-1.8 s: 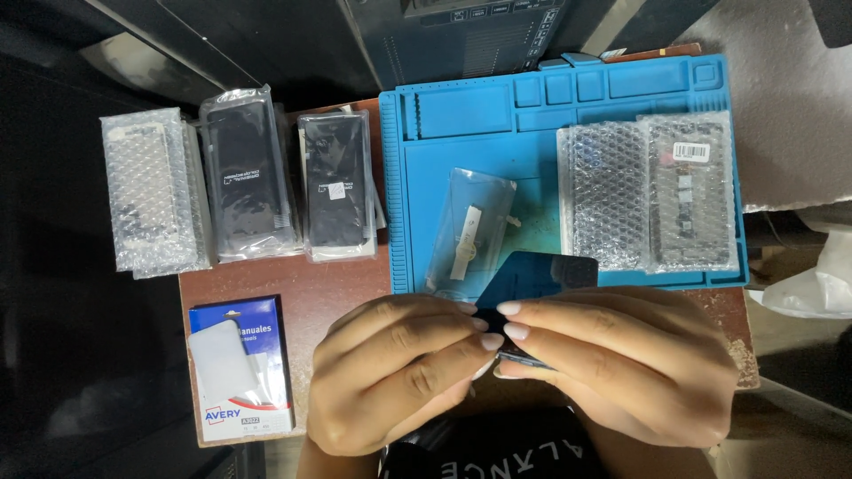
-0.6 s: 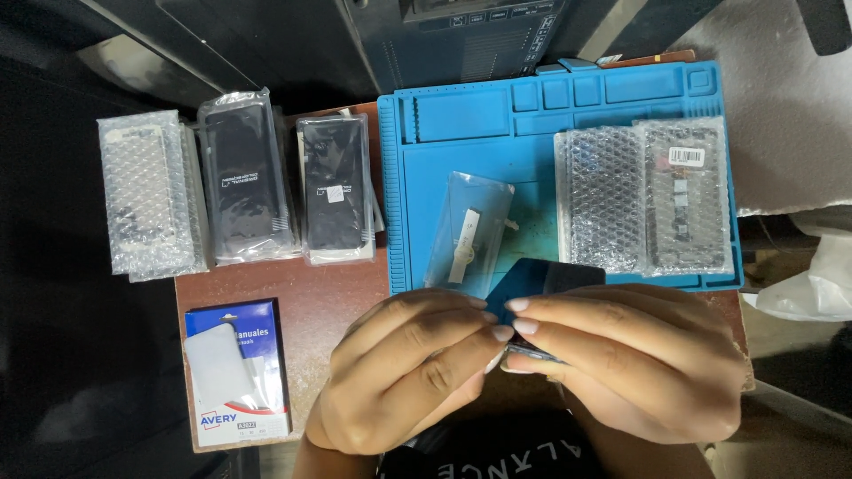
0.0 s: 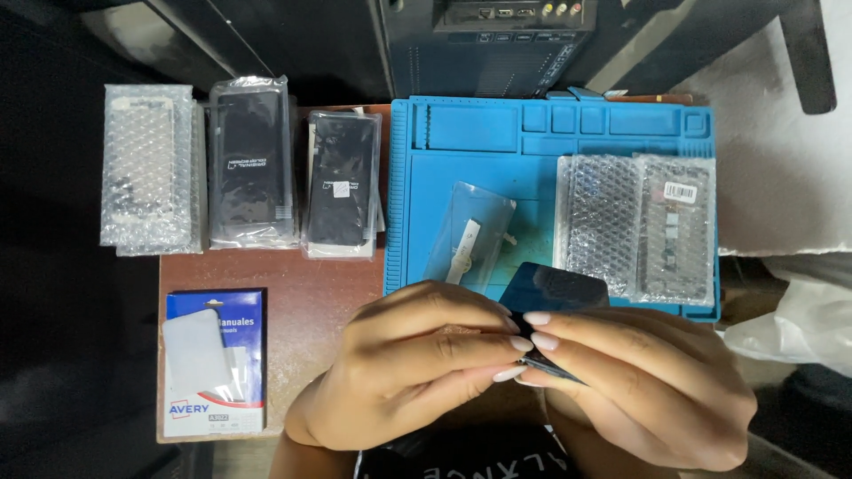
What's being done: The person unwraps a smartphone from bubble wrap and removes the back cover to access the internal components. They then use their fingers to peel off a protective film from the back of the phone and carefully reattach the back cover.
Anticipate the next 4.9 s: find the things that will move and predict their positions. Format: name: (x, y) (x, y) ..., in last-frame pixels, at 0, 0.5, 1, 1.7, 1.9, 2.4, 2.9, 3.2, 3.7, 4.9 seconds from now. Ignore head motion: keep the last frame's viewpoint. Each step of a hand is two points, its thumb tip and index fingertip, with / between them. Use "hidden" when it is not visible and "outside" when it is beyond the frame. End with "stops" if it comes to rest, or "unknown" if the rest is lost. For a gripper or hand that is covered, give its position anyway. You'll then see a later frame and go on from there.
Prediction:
black smartphone screen assembly: (549, 321) (534, 329) (526, 331) (529, 328) (528, 328) (527, 329) (532, 323) (534, 322) (540, 320) (537, 337)
left hand: (503, 367)/(522, 348) (501, 381)/(513, 359) (502, 367)/(510, 341) (491, 379)/(512, 344) (491, 376)/(512, 342) (479, 377)/(508, 345) (471, 370)/(501, 343) (473, 366)/(503, 348) (496, 371)/(510, 339) (500, 371)/(514, 341)
right hand: (534, 370)/(533, 349) (517, 393)/(511, 365) (502, 360)/(519, 347) (511, 357)/(522, 354) (514, 355)/(524, 352) (521, 363)/(529, 343) (512, 354)/(524, 341) (506, 357)/(519, 355) (515, 364)/(524, 351) (531, 356)/(536, 342)

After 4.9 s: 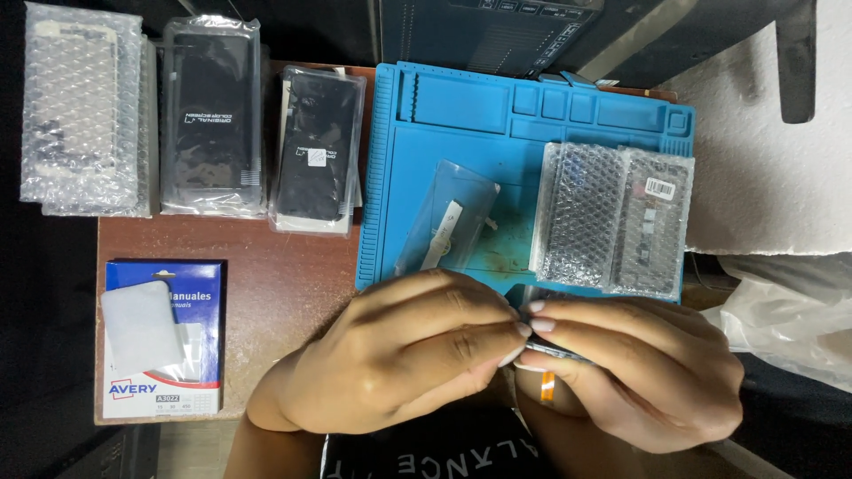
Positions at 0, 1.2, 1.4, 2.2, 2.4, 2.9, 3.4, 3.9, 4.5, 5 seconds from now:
black smartphone screen assembly: (543, 326) (529, 353) (525, 353) (528, 348) (531, 331) (533, 306) (533, 282) (490, 251) (455, 245) (460, 268)
left hand: (505, 362)/(524, 331) (516, 414)/(511, 360) (510, 417)/(506, 355) (500, 377)/(502, 317) (471, 295)/(433, 305) (411, 283)/(428, 329) (494, 276)/(478, 251) (460, 236)/(399, 271) (403, 232)/(392, 270) (412, 245)/(453, 219)
right hand: (530, 345)/(536, 331) (518, 366)/(522, 326) (515, 364)/(520, 328) (537, 322)/(526, 301) (555, 287)/(543, 266) (571, 245)/(565, 233) (589, 203)/(588, 189) (642, 262)/(618, 181) (520, 323)/(481, 330) (548, 371)/(507, 359)

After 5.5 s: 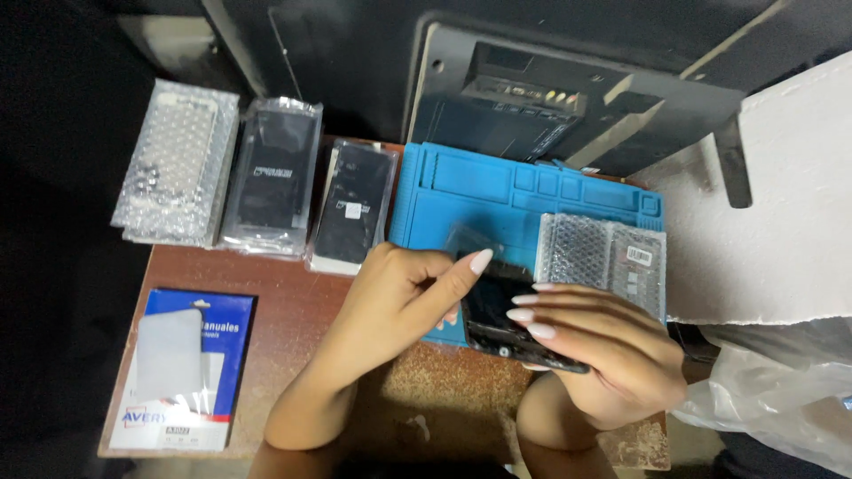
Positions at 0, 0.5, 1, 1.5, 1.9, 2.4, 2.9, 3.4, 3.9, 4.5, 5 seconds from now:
black smartphone screen assembly: (509, 314) (520, 311) (516, 314) (485, 268) (478, 267) (474, 270) (464, 275) (458, 273) (472, 334) (453, 352) (450, 354)
left hand: (481, 261)/(444, 324) (478, 331)/(486, 287) (503, 347)/(535, 331) (498, 347)/(532, 321) (497, 344)/(525, 315) (493, 344)/(526, 314) (488, 335)/(516, 314) (488, 329)/(515, 311) (488, 332)/(506, 330) (484, 345)/(498, 355) (485, 339)/(486, 355)
right hand: (545, 351)/(532, 332) (537, 337)/(541, 316) (541, 351)/(569, 313) (517, 337)/(527, 346) (508, 329)/(507, 342) (531, 325)/(522, 345) (530, 333)/(525, 335) (545, 309)/(519, 330) (542, 402)/(533, 359) (514, 357)/(509, 356) (522, 353)/(507, 350)

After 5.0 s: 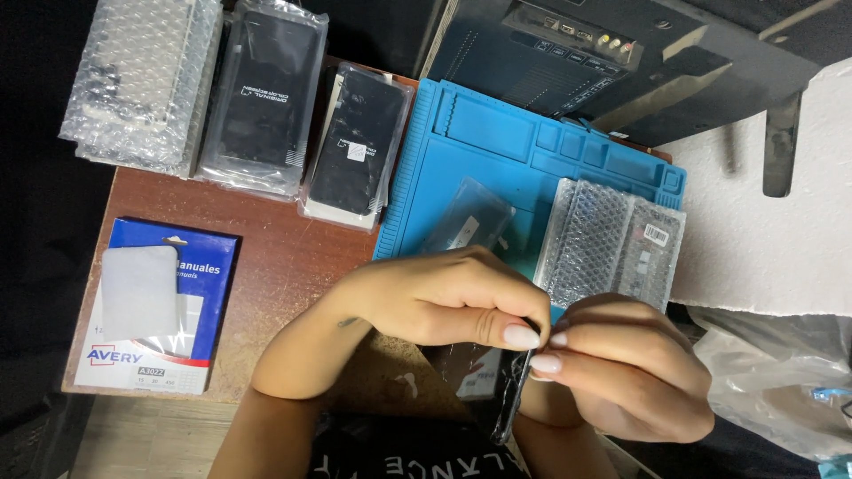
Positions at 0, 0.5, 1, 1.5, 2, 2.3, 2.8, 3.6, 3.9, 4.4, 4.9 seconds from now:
black smartphone screen assembly: (477, 349) (479, 352) (477, 352) (480, 332) (474, 322) (471, 319) stops
left hand: (528, 343)/(517, 353) (541, 346)/(528, 360) (541, 347)/(518, 360) (533, 336)/(538, 341) (538, 327)/(511, 329) (535, 321)/(499, 323) (531, 323)/(505, 324) (525, 323)/(504, 324) (529, 320)/(510, 322) (532, 327)/(514, 329) (531, 323)/(512, 329)
right hand: (563, 358)/(541, 349) (575, 368)/(550, 353) (569, 369)/(550, 357) (544, 362)/(548, 342) (532, 360)/(529, 354) (537, 354)/(521, 371) (532, 359)/(518, 368) (533, 360)/(515, 377) (530, 362)/(500, 350) (534, 369)/(509, 366) (531, 367)/(518, 372)

